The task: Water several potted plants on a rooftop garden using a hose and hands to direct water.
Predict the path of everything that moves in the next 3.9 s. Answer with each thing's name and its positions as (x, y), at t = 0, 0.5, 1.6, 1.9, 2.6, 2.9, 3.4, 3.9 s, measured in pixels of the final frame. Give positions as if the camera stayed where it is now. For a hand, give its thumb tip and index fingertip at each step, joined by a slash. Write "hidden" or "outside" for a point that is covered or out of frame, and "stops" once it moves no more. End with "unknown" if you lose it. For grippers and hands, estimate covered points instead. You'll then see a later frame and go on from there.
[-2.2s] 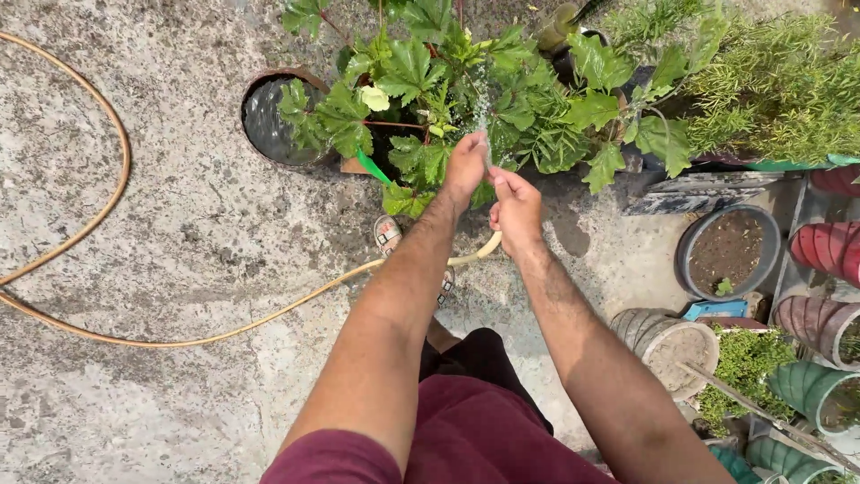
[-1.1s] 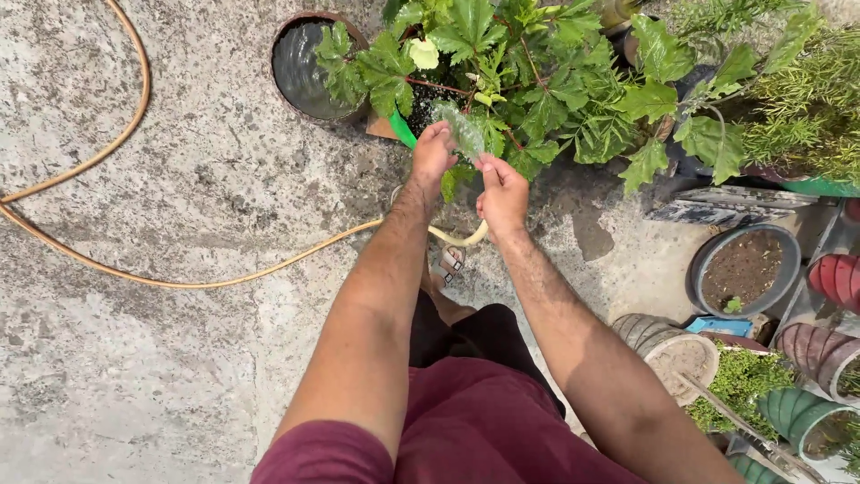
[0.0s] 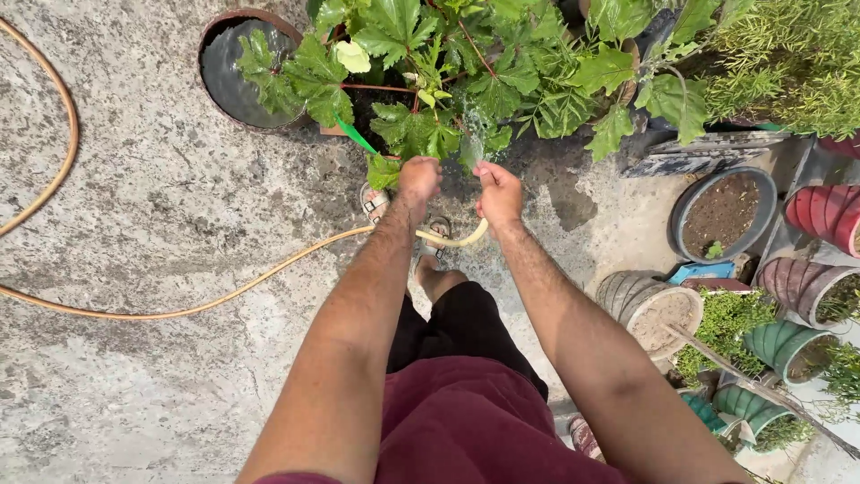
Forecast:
yellow garden hose: (222, 300) (246, 287) (211, 280) (204, 285) (241, 266) (242, 265) (237, 270) (197, 293)
left hand: (432, 169)/(436, 166) (449, 99)/(452, 88) (356, 139)/(359, 135) (339, 146)/(358, 147) (339, 168)/(364, 165) (344, 170)/(368, 167) (349, 165)/(373, 163) (349, 156)/(372, 161)
right hand: (480, 173)/(475, 164) (482, 117)/(475, 109) (436, 80)/(427, 77) (415, 105)/(408, 100) (398, 93)/(392, 86) (397, 140)/(392, 136) (400, 151)/(396, 145) (439, 128)/(434, 119)

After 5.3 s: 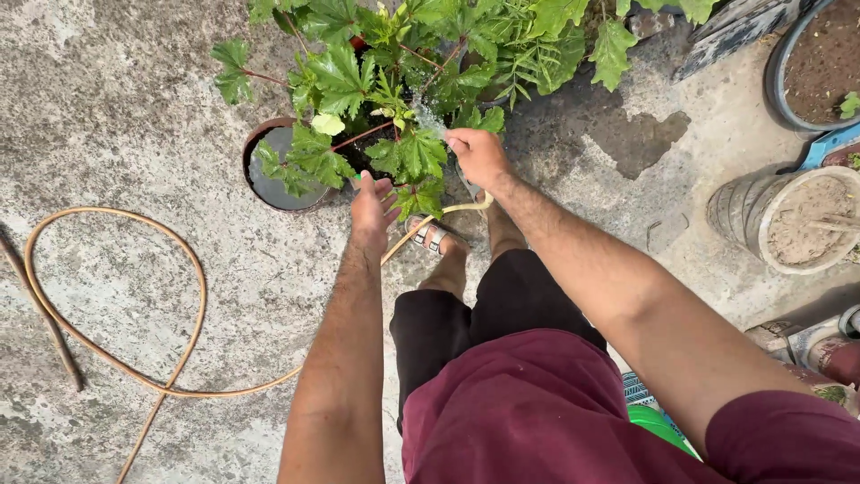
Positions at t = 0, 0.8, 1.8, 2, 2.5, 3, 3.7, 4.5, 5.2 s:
yellow garden hose: (199, 316) (190, 316) (200, 303) (202, 306) (208, 302) (209, 289) (209, 260) (207, 258) (258, 342)
left hand: (362, 174)/(386, 181) (343, 189)/(371, 191) (349, 179)/(375, 185) (345, 177)/(371, 184) (376, 131)/(399, 138) (365, 109)/(391, 117) (340, 154)/(368, 155) (356, 158)/(382, 159) (462, 172)/(471, 178)
right hand: (454, 139)/(449, 130) (421, 122)/(417, 114) (402, 183)/(397, 176) (421, 139)/(419, 130) (442, 177)/(440, 166) (470, 156)/(467, 148) (423, 113)/(415, 108) (464, 136)/(456, 130) (524, 209)/(514, 206)

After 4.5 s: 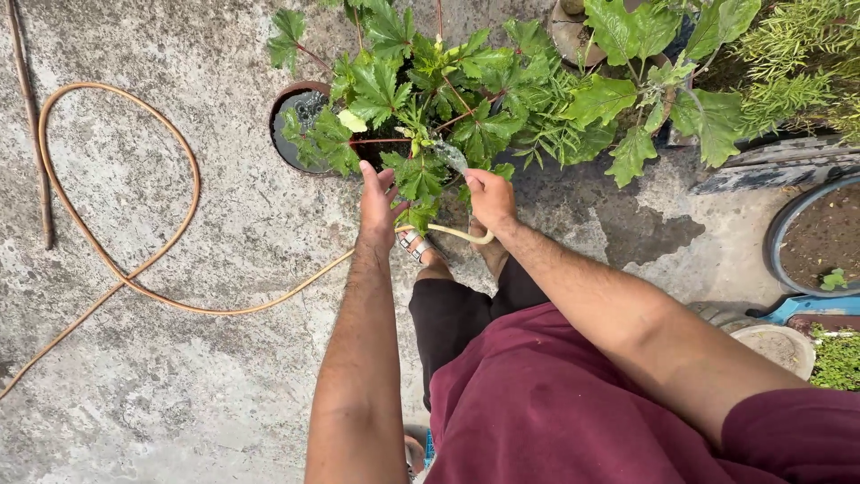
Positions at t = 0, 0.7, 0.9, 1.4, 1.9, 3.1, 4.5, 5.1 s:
yellow garden hose: (196, 202) (213, 291) (376, 337) (653, 467) (754, 480) (810, 391) outside outside
left hand: (360, 164)/(388, 169) (451, 211)/(461, 215) (546, 292)/(539, 294) (650, 461)/(626, 458) (708, 452)/(696, 439) outside outside outside
right hand: (465, 180)/(462, 170) (493, 264)/(487, 257) (563, 318)/(562, 307) (721, 476)/(719, 458) outside outside outside outside

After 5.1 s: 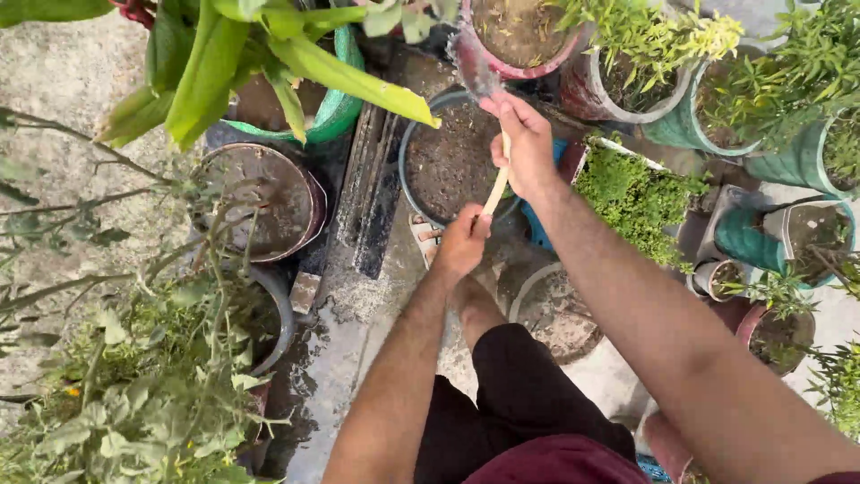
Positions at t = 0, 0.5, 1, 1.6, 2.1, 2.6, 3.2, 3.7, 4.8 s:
yellow garden hose: (500, 184) (461, 57) (468, 59) (478, 63) (481, 67) (480, 67) stops
left hand: (492, 220)/(493, 221) (469, 108)/(458, 113) (474, 111)/(464, 114) (479, 98)/(470, 104) (483, 106)/(479, 111) (483, 108)/(479, 112) (482, 109)/(479, 114) (481, 108)/(478, 115) (477, 113)/(474, 121)
right hand: (508, 108)/(497, 94) (455, 71)/(466, 39) (468, 76)/(471, 58) (479, 77)/(478, 62) (484, 83)/(483, 69) (483, 85)/(483, 72) (483, 87)/(483, 74) (482, 88)/(482, 74) (478, 91)/(477, 78)

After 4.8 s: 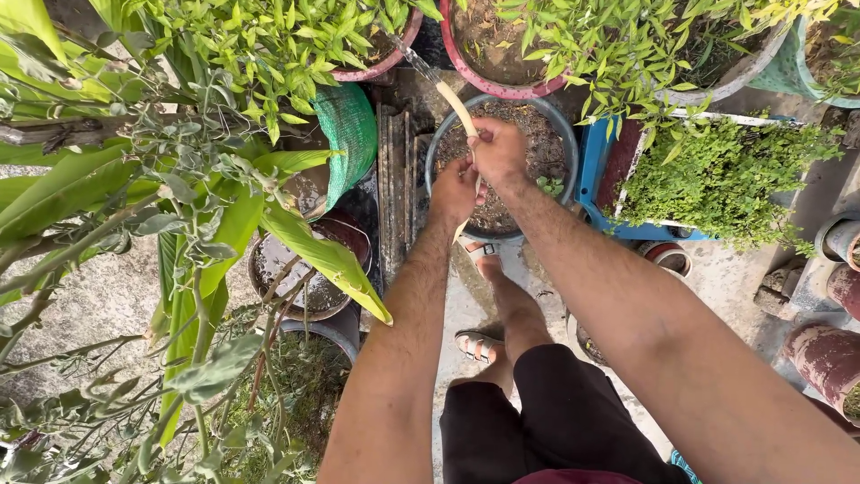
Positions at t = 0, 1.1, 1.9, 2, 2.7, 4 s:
yellow garden hose: (465, 117) (466, 125) (463, 126) (463, 128) (461, 127) (483, 126)
left hand: (474, 167)/(476, 168) (475, 174)/(477, 175) (474, 176)/(476, 177) (473, 176)/(474, 178) (474, 176)/(475, 176) (490, 176)/(487, 174)
right hand: (471, 140)/(468, 123) (471, 147)/(468, 129) (471, 151)/(469, 133) (470, 152)/(468, 134) (469, 150)/(466, 133) (489, 149)/(487, 131)

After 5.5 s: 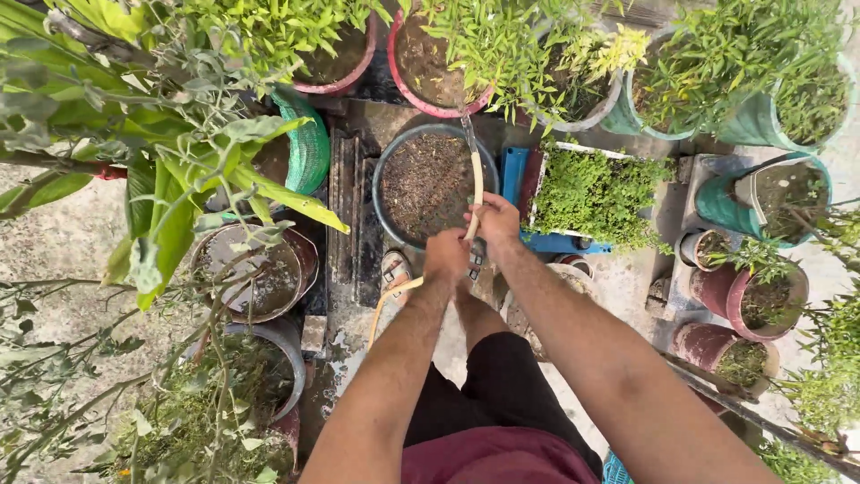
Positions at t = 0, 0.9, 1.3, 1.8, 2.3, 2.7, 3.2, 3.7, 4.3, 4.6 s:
yellow garden hose: (477, 195) (477, 199) (474, 215) (480, 220) (484, 215) (487, 217) (490, 223) (496, 223) (498, 223) (491, 228)
left hand: (468, 240)/(471, 234) (472, 225)/(468, 216) (464, 160)/(456, 144) (470, 141)/(467, 126) (470, 156)/(460, 136) (481, 163)/(472, 143) (483, 164)/(479, 139) (490, 164)/(480, 138) (488, 176)/(481, 154) (500, 191)/(485, 180)
right hand: (476, 207)/(476, 197) (472, 173)/(472, 155) (474, 176)/(473, 159) (482, 185)/(484, 168) (496, 177)/(495, 162) (498, 184)/(498, 167) (499, 194)/(502, 178) (508, 192)/(510, 176) (502, 192)/(505, 176) (501, 192)/(503, 175)

